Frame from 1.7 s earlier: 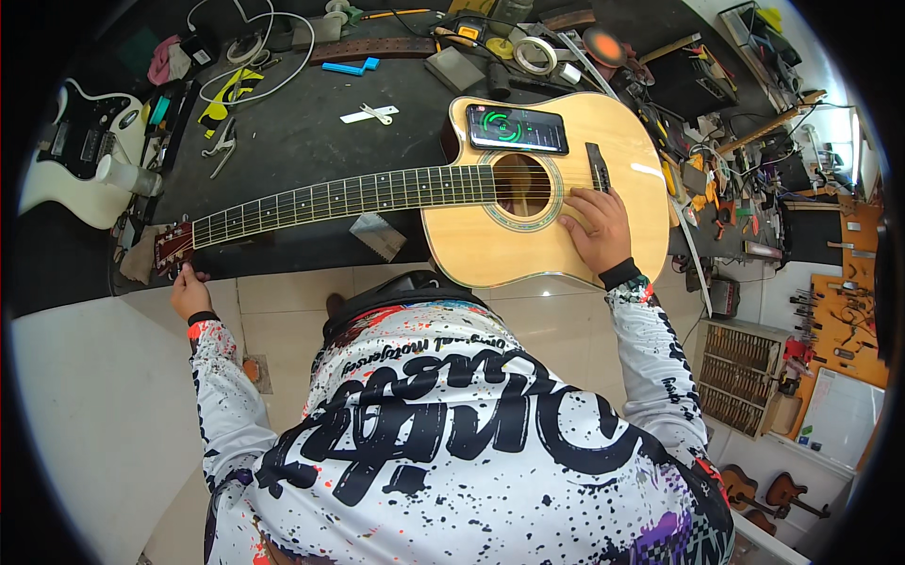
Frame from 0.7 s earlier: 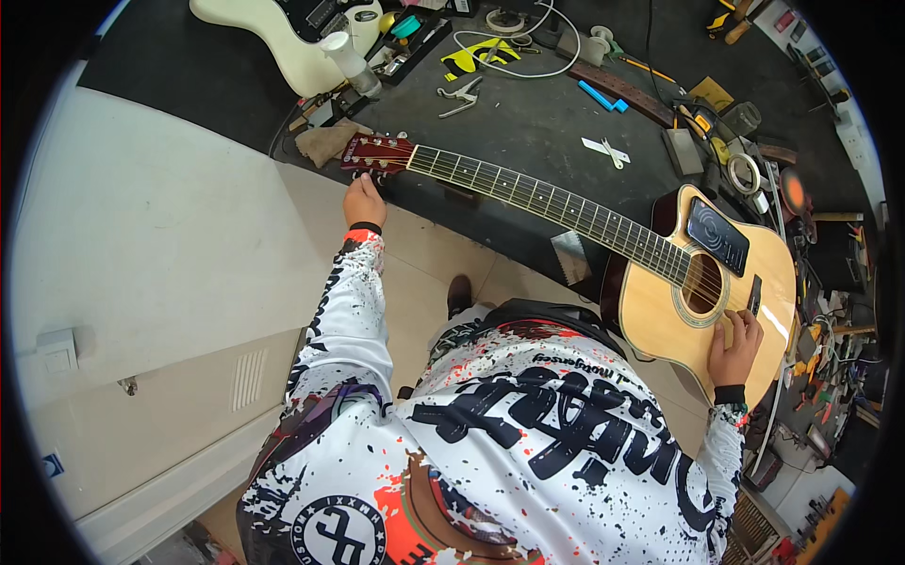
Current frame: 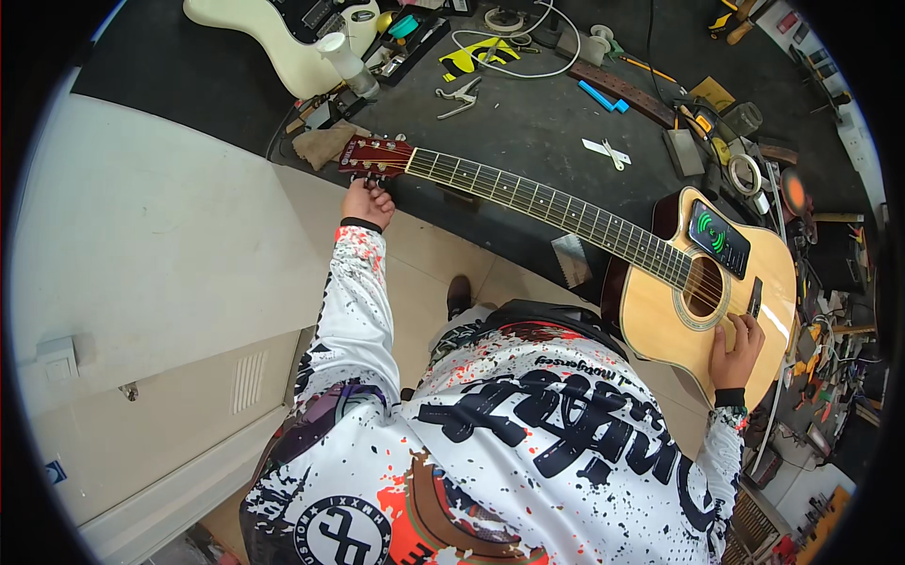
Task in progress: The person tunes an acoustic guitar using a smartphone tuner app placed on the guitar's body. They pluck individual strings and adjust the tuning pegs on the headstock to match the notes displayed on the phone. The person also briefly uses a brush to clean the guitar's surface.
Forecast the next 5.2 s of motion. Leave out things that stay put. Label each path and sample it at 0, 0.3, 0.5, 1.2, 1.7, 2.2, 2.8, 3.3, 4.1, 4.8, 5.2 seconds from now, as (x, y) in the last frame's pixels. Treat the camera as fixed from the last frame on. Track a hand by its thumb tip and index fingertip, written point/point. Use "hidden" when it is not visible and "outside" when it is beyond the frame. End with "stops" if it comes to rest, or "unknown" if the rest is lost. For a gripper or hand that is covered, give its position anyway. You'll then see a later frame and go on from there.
metal tuning peg: (368, 179) (366, 180) (350, 183) (340, 177) (341, 175) (349, 178) (344, 180) stops
left hand: (358, 177)/(369, 183) (358, 179)/(360, 185) (349, 178)/(355, 185) (335, 173)/(341, 175) (336, 175)/(343, 179) (348, 176)/(341, 178) (342, 176)/(343, 183) (344, 180)/(347, 186) (336, 175)/(343, 183) (340, 180)/(351, 183) (345, 176)/(340, 180)
right hand: (724, 328)/(734, 315) (723, 327)/(735, 312) (723, 324)/(736, 307) (744, 347)/(760, 338) (741, 345)/(755, 334) (738, 337)/(749, 325) (731, 321)/(737, 318) (730, 320)/(738, 316) (722, 317)/(728, 316) stops

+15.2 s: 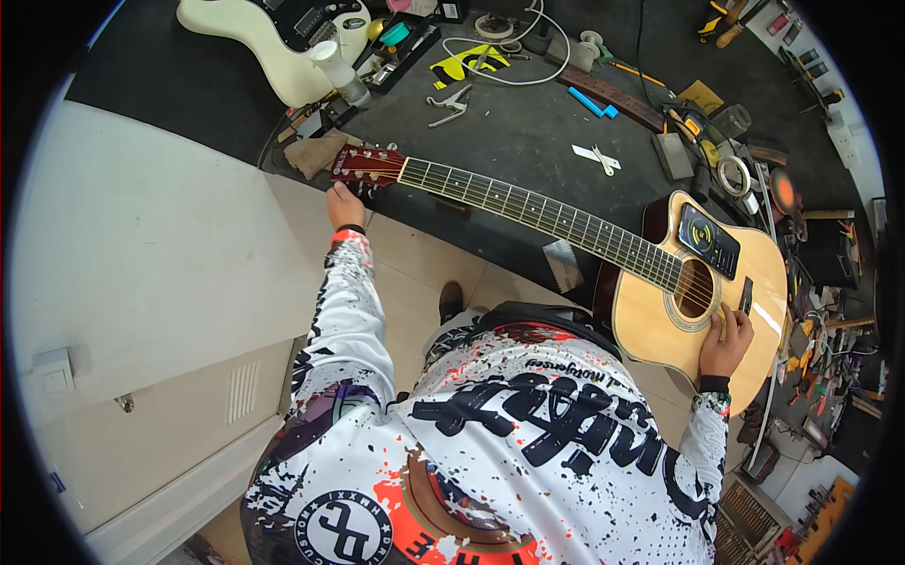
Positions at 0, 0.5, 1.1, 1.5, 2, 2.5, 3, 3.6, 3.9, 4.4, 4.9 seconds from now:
metal tuning peg: (344, 184) (344, 185) (348, 182) (349, 184) (324, 194) (341, 180) (322, 188) (335, 181) (332, 182) (338, 182) (330, 182)

